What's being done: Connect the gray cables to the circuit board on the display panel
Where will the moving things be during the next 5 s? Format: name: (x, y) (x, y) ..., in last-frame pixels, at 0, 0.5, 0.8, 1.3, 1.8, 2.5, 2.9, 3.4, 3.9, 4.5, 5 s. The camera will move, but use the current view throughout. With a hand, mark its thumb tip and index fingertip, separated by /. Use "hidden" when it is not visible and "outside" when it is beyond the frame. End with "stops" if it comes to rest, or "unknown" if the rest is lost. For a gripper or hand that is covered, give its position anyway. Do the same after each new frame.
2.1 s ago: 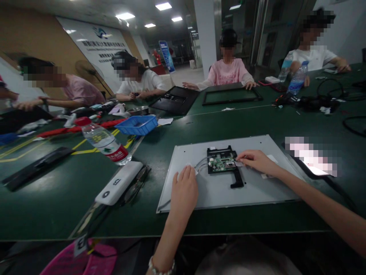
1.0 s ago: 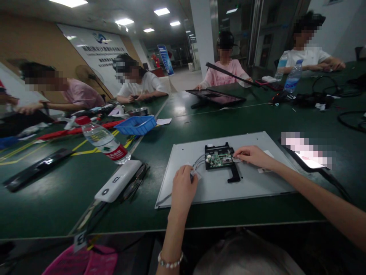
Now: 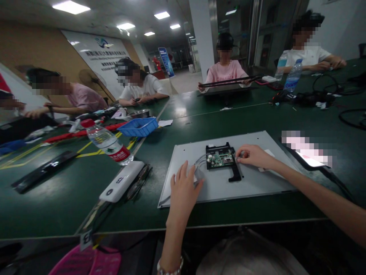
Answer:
white tape strip: (194, 177) (191, 169) (189, 169) (205, 149) (211, 146) (217, 142) (217, 143) (217, 143) (215, 142) (214, 143) (211, 142)
left hand: (200, 180)/(196, 167) (192, 181)/(195, 173) (186, 169)/(192, 166) (209, 151)/(209, 147) (210, 144)/(212, 146) (215, 144)/(215, 142) (210, 153)/(210, 142) (210, 166)/(210, 142) (210, 167)/(210, 143) (210, 158)/(210, 143) (212, 166)/(208, 138)
right hand: (239, 161)/(238, 159) (247, 150)/(244, 149) (247, 149)/(244, 149) (247, 150)/(244, 150) (246, 150)/(243, 151) (246, 150)/(242, 151) (246, 151)/(242, 151) (246, 147)/(242, 147) (220, 144)/(218, 141) (219, 144)/(219, 142) (214, 142)/(214, 143)

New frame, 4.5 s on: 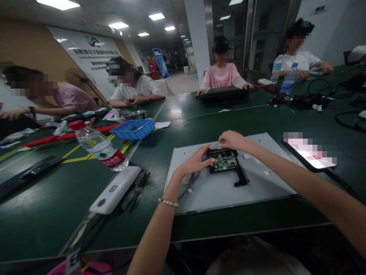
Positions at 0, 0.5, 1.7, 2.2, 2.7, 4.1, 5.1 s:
white tape strip: (216, 145) (214, 145) (212, 145) (213, 146) hidden hidden (192, 165)
white tape strip: (247, 156) hidden hidden (248, 155) (247, 155) (240, 161) (242, 160)
left hand: (214, 161)/(212, 145) (216, 169)/(210, 140) (217, 173)/(212, 142) (216, 171)/(212, 142) (216, 171)/(213, 142) (216, 171)/(214, 144) (193, 157)/(195, 158)
right hand: (221, 146)/(220, 144) (216, 144)/(216, 145) (215, 150)/(213, 151) (244, 150)/(241, 147) (248, 156)/(245, 155) (239, 161)/(237, 161) (242, 155)/(237, 155)

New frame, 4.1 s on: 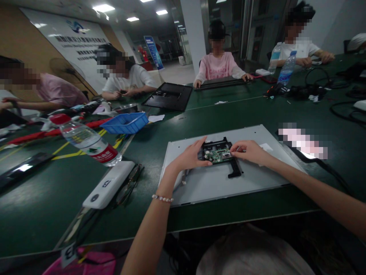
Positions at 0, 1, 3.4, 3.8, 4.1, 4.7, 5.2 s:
white tape strip: hidden (186, 159) (193, 168) stops
left hand: (210, 165)/(207, 137) (186, 151)/(188, 152) (188, 161)/(192, 160) (189, 161)/(191, 161) (188, 162)/(192, 161) (189, 162)/(193, 161) (189, 165)/(194, 165)

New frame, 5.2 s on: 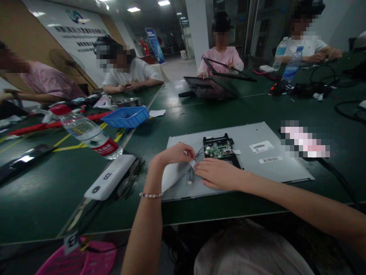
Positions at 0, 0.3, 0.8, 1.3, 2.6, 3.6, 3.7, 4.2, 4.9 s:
white tape strip: (193, 163) (193, 164) (194, 165) (195, 167) (195, 166) (193, 163) (193, 163) (192, 159) (202, 136)
white tape strip: (237, 151) (237, 151) (237, 151) (237, 151) (237, 151) (237, 151) (236, 148) (237, 150) (238, 141)
left hand: (190, 160)/(194, 161) (189, 162)/(194, 158) (191, 163)/(193, 162) (194, 164)/(192, 164) (192, 158)/(183, 165) (191, 148)/(187, 155) (192, 152)/(188, 156) (187, 149)/(187, 151) (205, 137)/(204, 134)
right hand: (202, 183)/(196, 176) (202, 182)/(197, 177) (202, 184)/(199, 179) (202, 194)/(198, 178) (205, 197)/(204, 186) (229, 145)/(224, 143) (234, 145)/(229, 144) (237, 152)/(235, 150) (241, 139)/(237, 136)

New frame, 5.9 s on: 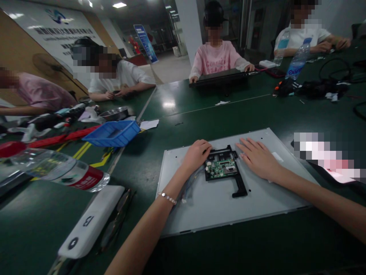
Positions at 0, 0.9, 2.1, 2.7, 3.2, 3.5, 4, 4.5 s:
white tape strip: (238, 150) (241, 156) (244, 159) hidden hidden hidden hidden hidden
right hand: (242, 156)/(236, 145) (244, 159)/(236, 154) (244, 156)/(237, 153) (239, 182)/(228, 167) (239, 182)/(227, 167) (239, 181)/(227, 166) (238, 180)/(226, 166) (239, 180)/(227, 163)

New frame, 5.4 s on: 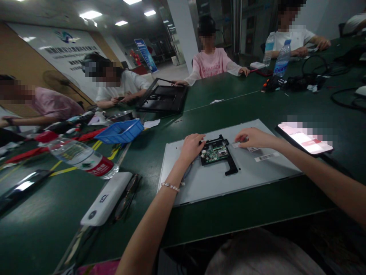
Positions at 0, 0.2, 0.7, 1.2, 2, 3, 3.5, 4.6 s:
white tape strip: hidden hidden (182, 154) (182, 154) (182, 154) (181, 159) (188, 168) (186, 167)
white tape strip: (236, 145) (235, 145) (233, 149) (232, 150) (232, 148) (231, 151) stops
left hand: (205, 142)/(206, 137) (204, 139)/(204, 134) (220, 149)/(230, 147) (230, 157)/(233, 154) (219, 147)/(225, 141) (180, 149)/(180, 150) (187, 159)/(184, 159) (188, 166)/(189, 165)
right hand: (239, 146)/(235, 143) (239, 145)/(235, 144) (233, 148)/(232, 151) (232, 151)/(229, 150) (234, 146)/(229, 144) (231, 148)/(226, 149) (230, 150)/(225, 151) (200, 184)/(195, 183)

